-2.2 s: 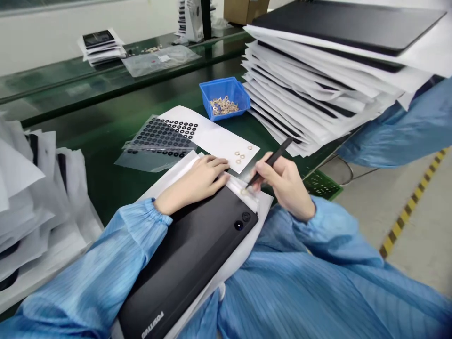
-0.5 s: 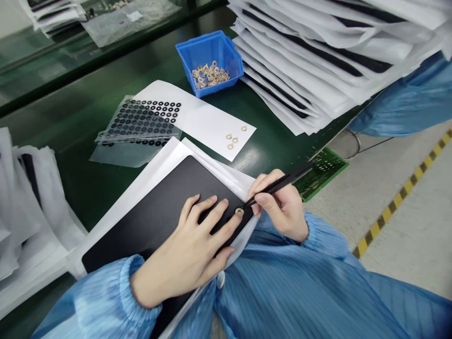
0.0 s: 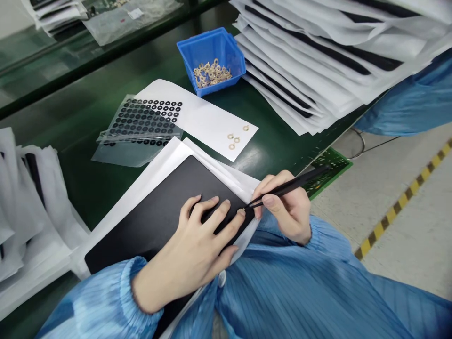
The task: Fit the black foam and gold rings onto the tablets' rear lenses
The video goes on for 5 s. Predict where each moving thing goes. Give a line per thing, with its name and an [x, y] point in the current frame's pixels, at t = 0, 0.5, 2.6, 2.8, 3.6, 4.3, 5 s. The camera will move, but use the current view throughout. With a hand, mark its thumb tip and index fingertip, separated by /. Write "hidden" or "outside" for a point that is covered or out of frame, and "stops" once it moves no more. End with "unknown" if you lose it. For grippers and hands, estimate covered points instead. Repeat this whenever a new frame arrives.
black tweezers: [286, 187] [291, 198] [103, 133] [102, 130] [127, 118] [247, 187] [243, 195]
small gold ring: [242, 212] [244, 227] hidden hidden hidden hidden hidden
black foam ring: hidden hidden hidden hidden [149, 152] [241, 210] [241, 211]
clear sheet of black rings: [143, 124] [143, 124] hidden [159, 130] [147, 129] stops
right hand: [264, 195]/[263, 197] [271, 207]/[267, 209] [110, 143]/[113, 149] [109, 141]/[115, 148] [143, 151]/[145, 154] [244, 208]/[248, 215] [239, 201]/[258, 206]

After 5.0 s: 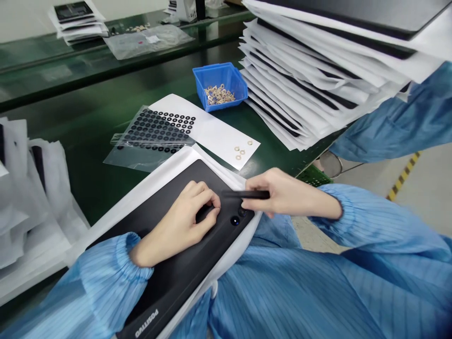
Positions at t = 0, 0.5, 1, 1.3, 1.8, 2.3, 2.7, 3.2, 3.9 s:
black tweezers: [246, 195] [271, 182] [268, 179] [268, 180] [252, 87] [215, 68] [216, 55] [257, 165] [241, 175]
left hand: [217, 207]/[218, 214] [227, 228]/[244, 215] [226, 227]/[243, 215] [226, 227]/[238, 216] [228, 228]/[226, 222] [227, 227]/[225, 222] [226, 227]/[225, 220] [175, 173]/[175, 169] [167, 168]/[168, 161]
right hand: [242, 200]/[258, 204] [253, 196]/[252, 194] [247, 196]/[252, 196] [250, 196]/[255, 196] [221, 99]/[228, 106] [204, 83]/[207, 84] [205, 69]/[208, 71] [241, 170]/[257, 178] [229, 184]/[227, 177]

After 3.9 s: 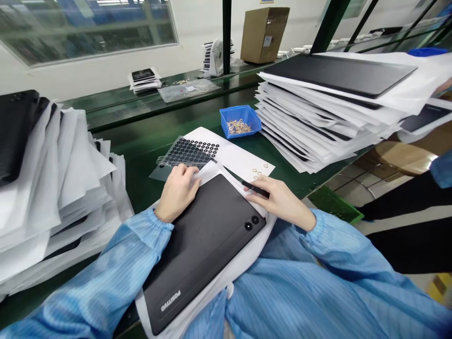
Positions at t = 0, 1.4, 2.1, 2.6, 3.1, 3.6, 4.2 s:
black tweezers: [256, 189] [296, 86] [355, 79] outside [340, 95] [276, 152] [284, 190]
black tablet with white sheet: [201, 247] [213, 197] [233, 122] [376, 45] [343, 78] stops
small gold ring: hidden hidden hidden hidden hidden [256, 176] [261, 212]
black foam ring: [255, 220] [327, 139] outside hidden hidden hidden hidden
left hand: [197, 178]/[198, 174] [177, 147]/[181, 158] [198, 153]/[196, 161] [227, 194]/[227, 198] [231, 195]/[234, 198] [251, 191]/[253, 181] [249, 189]/[252, 182]
right hand: [245, 196]/[244, 190] [264, 122]/[258, 96] [294, 109]/[307, 112] outside/[431, 34] unknown

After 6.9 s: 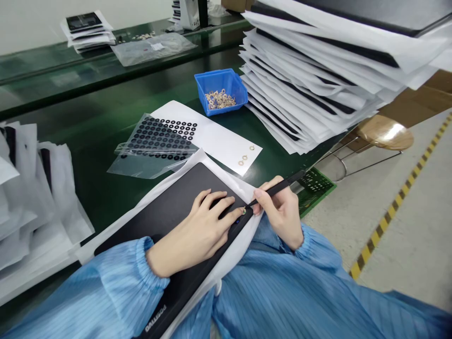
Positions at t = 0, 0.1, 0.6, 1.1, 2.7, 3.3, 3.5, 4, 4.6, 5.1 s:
black tweezers: [277, 188] [277, 189] [279, 189] [280, 191] outside [227, 60] [221, 49] [131, 140] [128, 136] [121, 141]
small gold ring: [243, 211] [243, 210] [243, 210] [243, 210] outside hidden hidden hidden hidden hidden
left hand: [224, 222]/[242, 211] [224, 222]/[242, 212] [226, 225]/[242, 212] [229, 224]/[244, 211] [230, 227]/[238, 218] [229, 229]/[238, 220] [231, 231]/[239, 222] [105, 163]/[101, 159] [126, 147]/[127, 148] [127, 147]/[129, 151]
right hand: [255, 189]/[260, 198] [255, 189]/[260, 198] [257, 189]/[259, 197] [260, 191]/[262, 197] outside [221, 71]/[216, 65] [226, 70]/[221, 67] [130, 150]/[134, 148] [133, 142]/[130, 142] [122, 148]/[131, 155]

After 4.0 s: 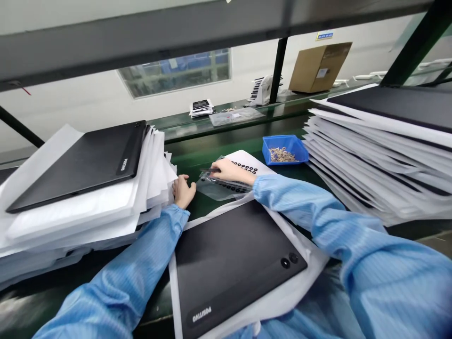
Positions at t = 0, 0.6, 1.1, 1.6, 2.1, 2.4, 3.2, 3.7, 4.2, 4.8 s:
black tweezers: [213, 170] [211, 167] [207, 170] [207, 171] [255, 183] [313, 245] [303, 240] [340, 238] [340, 253] [341, 253]
black foam ring: hidden hidden hidden hidden [247, 204] [295, 259] stops
left hand: [193, 180]/[192, 177] [206, 173]/[205, 174] [207, 174]/[207, 176] [207, 174]/[207, 178] [200, 176]/[198, 167] [273, 246]/[274, 254] [271, 246]/[273, 257] [278, 257]/[295, 256] [275, 257]/[291, 258] [276, 257]/[291, 259]
right hand: [211, 176]/[212, 176] [212, 171]/[210, 171] [206, 174]/[209, 180] [207, 176]/[208, 180] [250, 203]/[253, 205] [302, 262]/[307, 269] [301, 259]/[302, 263] [311, 223]/[314, 250] [306, 240]/[319, 258] [305, 241]/[316, 257]

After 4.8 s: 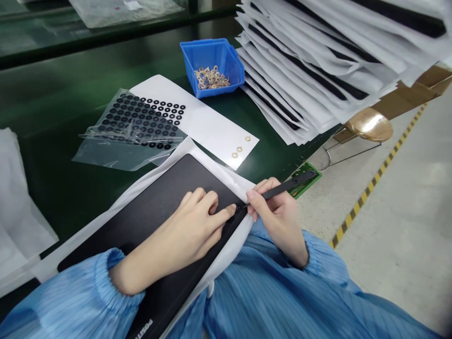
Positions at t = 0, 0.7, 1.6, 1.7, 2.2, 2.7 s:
black tweezers: [279, 190] [281, 190] [207, 46] [206, 43] [211, 7] hidden
left hand: [219, 219]/[235, 209] [220, 220]/[232, 210] [221, 221]/[227, 215] [224, 212]/[231, 210] outside outside
right hand: [246, 190]/[257, 200] [242, 193]/[251, 206] [200, 73]/[201, 70] [198, 70]/[201, 67] [206, 32]/[199, 44] [379, 154]/[360, 166]

